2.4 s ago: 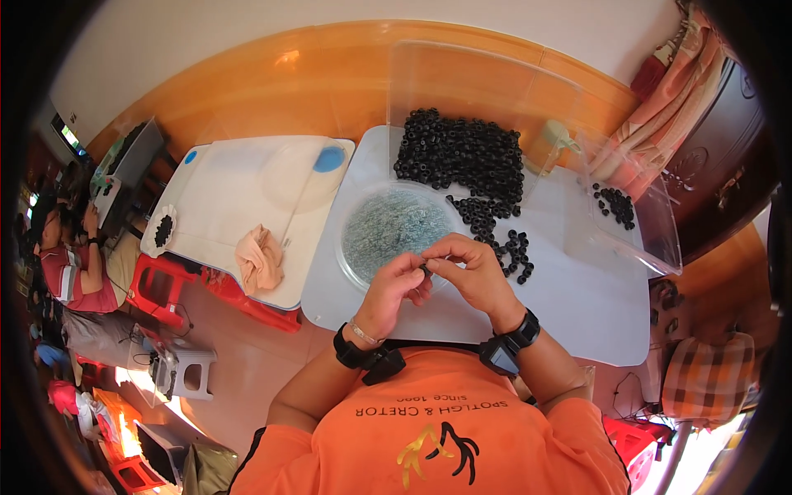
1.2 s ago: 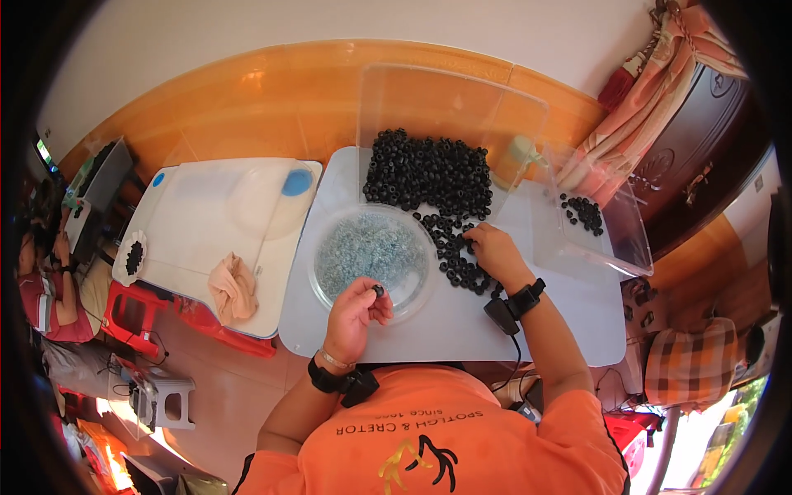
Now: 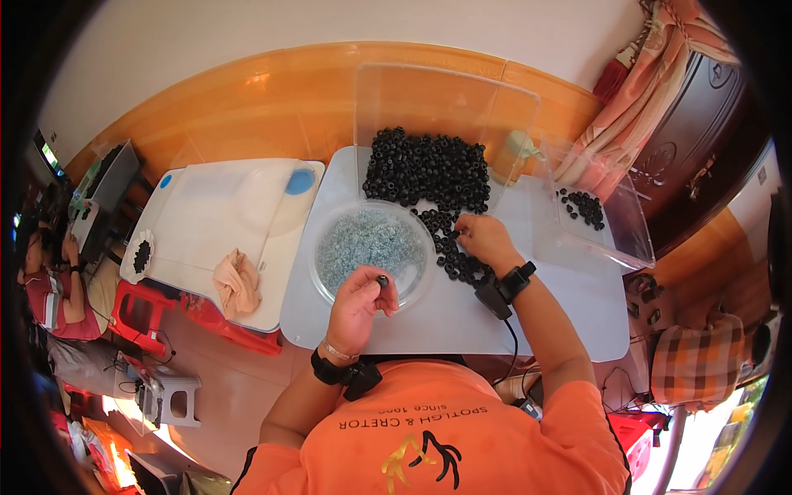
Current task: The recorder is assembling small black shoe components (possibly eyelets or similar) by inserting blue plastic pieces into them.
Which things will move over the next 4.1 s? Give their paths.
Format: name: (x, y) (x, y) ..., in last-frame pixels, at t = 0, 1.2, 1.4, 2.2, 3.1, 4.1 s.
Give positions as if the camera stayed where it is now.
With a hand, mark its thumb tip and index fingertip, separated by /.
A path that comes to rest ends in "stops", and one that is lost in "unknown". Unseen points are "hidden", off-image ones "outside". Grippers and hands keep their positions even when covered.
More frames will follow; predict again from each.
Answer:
small black ring component: (382, 282) (402, 298) (403, 297) (411, 296) (414, 299) (426, 296)
small black ring component: (463, 230) (415, 289) (415, 290) (422, 281) (416, 293) (427, 290)
left hand: (372, 283)/(385, 281) (391, 294)/(405, 297) (391, 296)/(405, 297) (400, 296)/(414, 296) (405, 297)/(420, 297) (418, 297)/(431, 297)
right hand: (464, 236)/(461, 231) (421, 291)/(409, 283) (419, 293)/(410, 287) (428, 280)/(420, 273) (425, 295)/(419, 288) (421, 308)/(426, 278)

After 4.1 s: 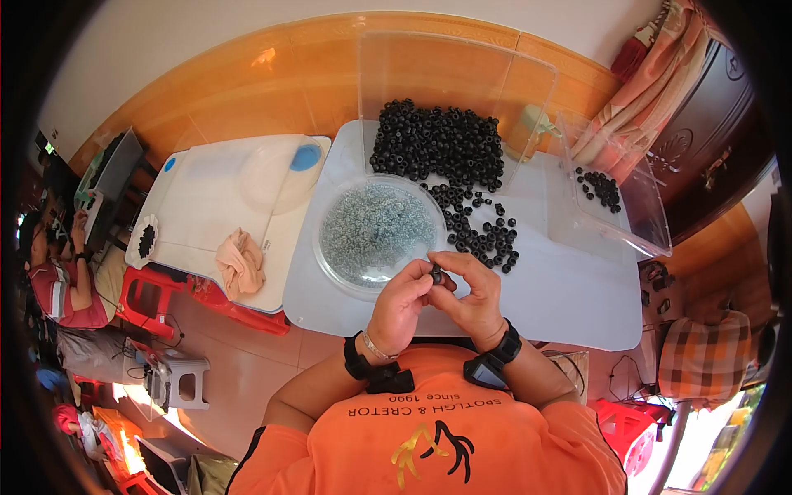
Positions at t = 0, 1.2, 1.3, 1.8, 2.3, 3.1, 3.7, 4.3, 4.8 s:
left hand: (427, 277)/(440, 277) (427, 279)/(442, 283) (427, 279)/(442, 282) (422, 279)/(440, 277) (427, 274)/(446, 278) (427, 277)/(449, 280) (417, 276)/(440, 280) (416, 268)/(428, 279) (417, 262)/(427, 270)

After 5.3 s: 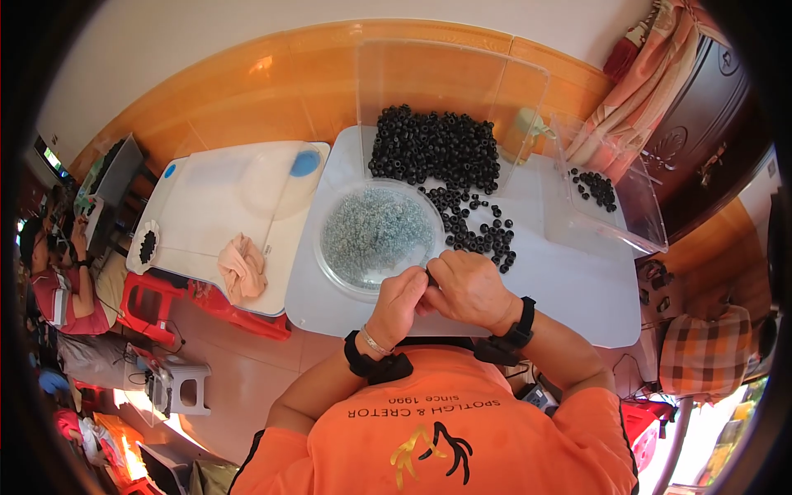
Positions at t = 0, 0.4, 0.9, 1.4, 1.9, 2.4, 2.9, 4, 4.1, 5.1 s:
small black ring component: (431, 276) (430, 275) (429, 273) (416, 274) (538, 199) hidden hidden hidden hidden hidden
small black ring component: (431, 273) (430, 272) (430, 271) (418, 273) (538, 199) hidden hidden hidden hidden hidden
small black ring component: hidden hidden hidden hidden hidden hidden (471, 213) (364, 252) (362, 252) (345, 251)
left hand: (421, 271)/(431, 291) (421, 271)/(434, 295) (418, 270)/(436, 274) (406, 266)/(428, 281) (404, 265)/(418, 277) (406, 269)/(418, 279) (435, 248)/(448, 253) (354, 251)/(373, 254) (351, 251)/(370, 254) (332, 251)/(352, 253)
right hand: (428, 287)/(441, 279) (427, 291)/(440, 282) (429, 286)/(429, 264) (425, 279)/(424, 271) (521, 188)/(520, 182) (499, 209)/(496, 203) (474, 234)/(474, 208) (506, 388)/(502, 386) (507, 394)/(505, 392) (519, 420)/(513, 415)

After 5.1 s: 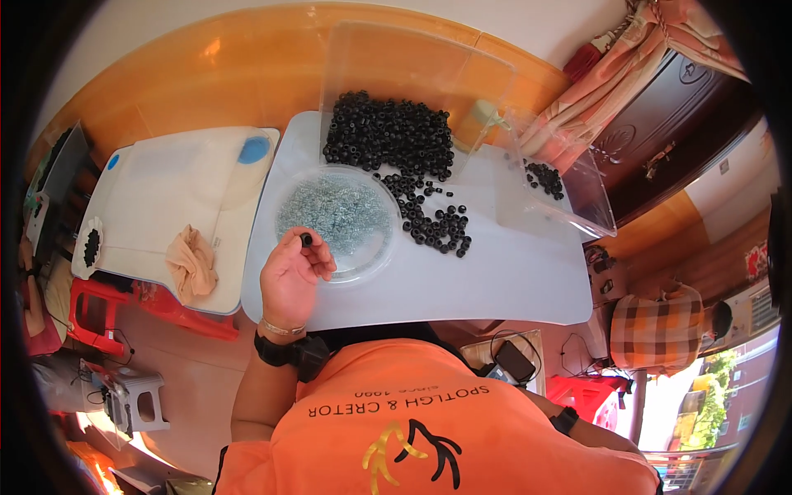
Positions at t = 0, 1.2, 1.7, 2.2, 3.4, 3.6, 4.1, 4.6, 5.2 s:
small black ring component: (306, 239) (308, 261) (319, 265) (324, 265) (375, 269) (374, 271) (300, 275) (286, 277) (313, 279)
left hand: (292, 239)/(313, 241) (295, 260)/(313, 265) (306, 262)/(324, 270) (312, 262)/(329, 270) (368, 264)/(385, 277) (362, 263)/(379, 275) (286, 266)/(306, 283) (276, 266)/(294, 284) (299, 268)/(321, 286)
right hand: (486, 399)/(478, 395) (448, 340)/(452, 328) (442, 358)/(444, 333) (457, 356)/(457, 344) (402, 270)/(400, 247) (403, 280)/(394, 262) unknown

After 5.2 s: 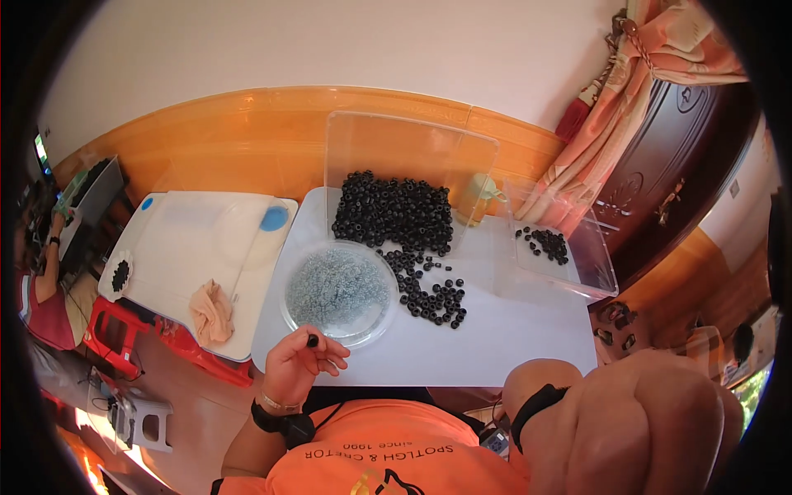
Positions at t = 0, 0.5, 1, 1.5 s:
small black ring component: (312, 340) (316, 336) (312, 334) (289, 330)
left hand: (300, 330)/(318, 347) (306, 328)/(322, 346) (300, 327)/(315, 343) (283, 319)/(296, 334)
right hand: outside outside (621, 472)/(620, 458) unknown

